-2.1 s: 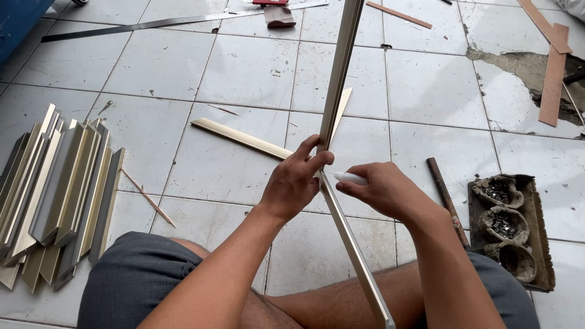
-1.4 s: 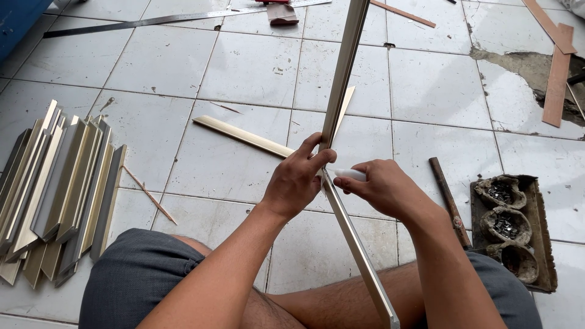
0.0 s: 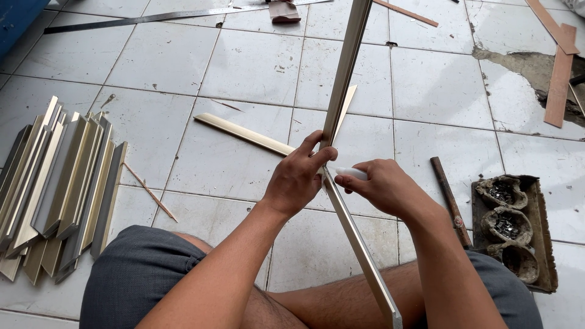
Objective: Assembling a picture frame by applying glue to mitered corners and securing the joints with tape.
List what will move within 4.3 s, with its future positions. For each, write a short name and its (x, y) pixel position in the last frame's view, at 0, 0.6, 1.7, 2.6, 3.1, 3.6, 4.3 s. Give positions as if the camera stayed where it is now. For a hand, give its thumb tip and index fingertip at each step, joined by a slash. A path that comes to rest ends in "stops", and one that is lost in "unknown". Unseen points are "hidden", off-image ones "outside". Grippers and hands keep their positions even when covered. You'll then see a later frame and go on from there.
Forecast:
L-shaped gold frame half: (335, 101) (334, 99) (312, 102) (286, 114) stops
small white glue bottle: (353, 174) (361, 170) (362, 164) (369, 164) (371, 164) (371, 163) (376, 162)
left hand: (316, 171)/(332, 157) (318, 169)/(333, 156) (320, 166)/(328, 150) (337, 173)/(325, 147) (327, 165)/(328, 146) (335, 172)/(325, 147) (336, 171)/(325, 148)
right hand: (341, 179)/(351, 194) (352, 181)/(352, 178) (354, 174)/(354, 170) (356, 172)/(357, 176) (357, 168)/(361, 183) stops

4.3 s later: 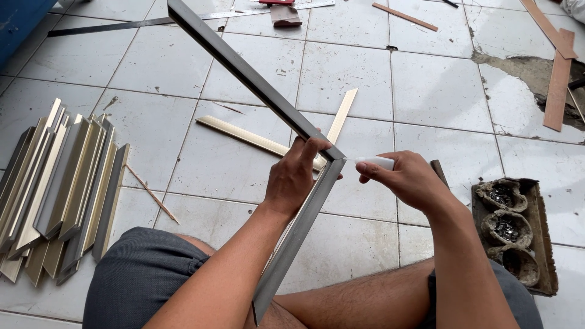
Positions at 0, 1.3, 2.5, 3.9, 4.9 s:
L-shaped gold frame half: (289, 113) (283, 115) (279, 127) (276, 116) (275, 122)
small white glue bottle: (378, 163) (382, 149) hidden hidden hidden
left hand: (337, 172)/(327, 149) (329, 166)/(324, 144) (325, 170)/(312, 156) (305, 128)/(300, 132) (299, 122)/(295, 129)
right hand: (361, 168)/(366, 185) (378, 149)/(368, 154) (324, 174)/(319, 156) (322, 164)/(324, 174) (356, 146)/(333, 167)

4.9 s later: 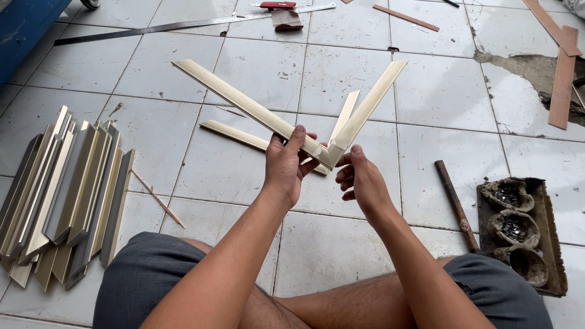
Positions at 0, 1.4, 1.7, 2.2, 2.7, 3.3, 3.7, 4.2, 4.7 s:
L-shaped gold frame half: (277, 125) (277, 133) (291, 127) (314, 129) (299, 146) (323, 147) (338, 112) (336, 112) (342, 111)
L-shaped gold frame half: (263, 144) (263, 144) (263, 144) (263, 156) (240, 150) (240, 145) (240, 145) (230, 139) (235, 136)
left hand: (301, 125)/(296, 131) (293, 127)/(287, 131) (292, 133)/(317, 147) (315, 175)/(304, 157) (284, 179)/(284, 168) (316, 124)/(329, 135) (316, 126)/(319, 131) (285, 182)/(293, 180) (286, 171)/(295, 171)
right hand: (357, 146)/(335, 167) (355, 143)/(343, 164) (354, 149)/(345, 144) (366, 147)/(358, 147) (359, 151)/(350, 156) (384, 149)/(359, 155) (323, 173)/(320, 181) (330, 188)/(328, 196) (338, 174)/(332, 184)

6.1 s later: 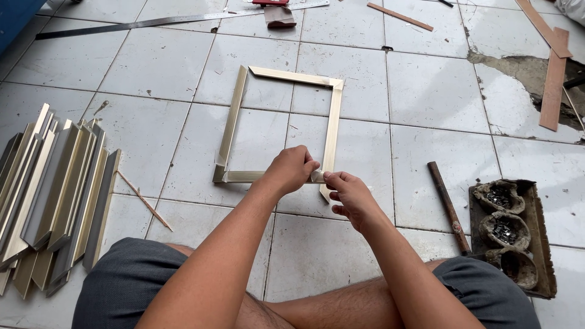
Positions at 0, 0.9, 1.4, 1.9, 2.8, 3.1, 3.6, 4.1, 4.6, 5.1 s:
left hand: (312, 164)/(308, 168) (317, 198)/(309, 188) (288, 205)/(292, 193) (309, 173)/(317, 168) (325, 179)/(323, 187) (331, 194)/(328, 185) (334, 179)/(334, 186) (332, 194)/(337, 181) (336, 186)/(343, 191) (328, 185)/(339, 189)
right hand: (325, 172)/(323, 181) (322, 182)/(327, 194) (323, 201)/(333, 187) (332, 179)/(325, 185) (348, 165)/(325, 183) (351, 162)/(326, 181) stops

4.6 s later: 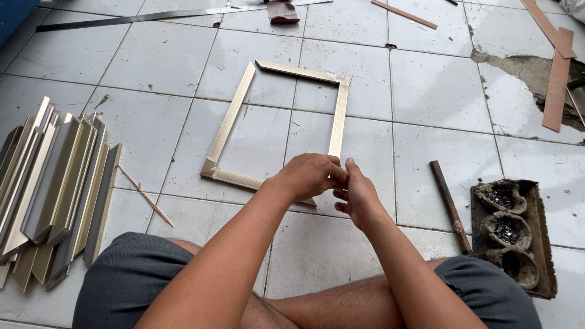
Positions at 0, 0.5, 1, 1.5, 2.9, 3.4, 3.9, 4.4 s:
left hand: (337, 183)/(344, 188) (329, 182)/(340, 186) (330, 180)/(339, 180) (332, 183)/(340, 185) (315, 172)/(329, 162) (327, 162)/(329, 161) (324, 169)/(319, 161) (322, 173)/(317, 168)
right hand: (351, 159)/(335, 178) (351, 159)/(331, 176) (352, 158)/(335, 179) (351, 158)/(334, 179) (355, 158)/(333, 172) (348, 156)/(333, 174) (341, 162)/(330, 182) (337, 163)/(329, 181)

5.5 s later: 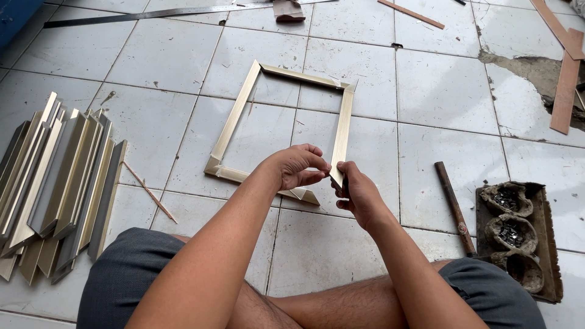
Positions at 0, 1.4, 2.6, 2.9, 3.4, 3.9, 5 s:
left hand: (327, 172)/(317, 154) (322, 174)/(309, 153) (327, 173)/(319, 167) (322, 169)/(318, 166) (328, 177)/(326, 171) stops
right hand: (340, 163)/(334, 178) (337, 167)/(332, 186) (327, 182)/(339, 172) (326, 181)/(343, 171) (331, 184)/(346, 173) (352, 154)/(353, 163) (365, 144)/(359, 160)

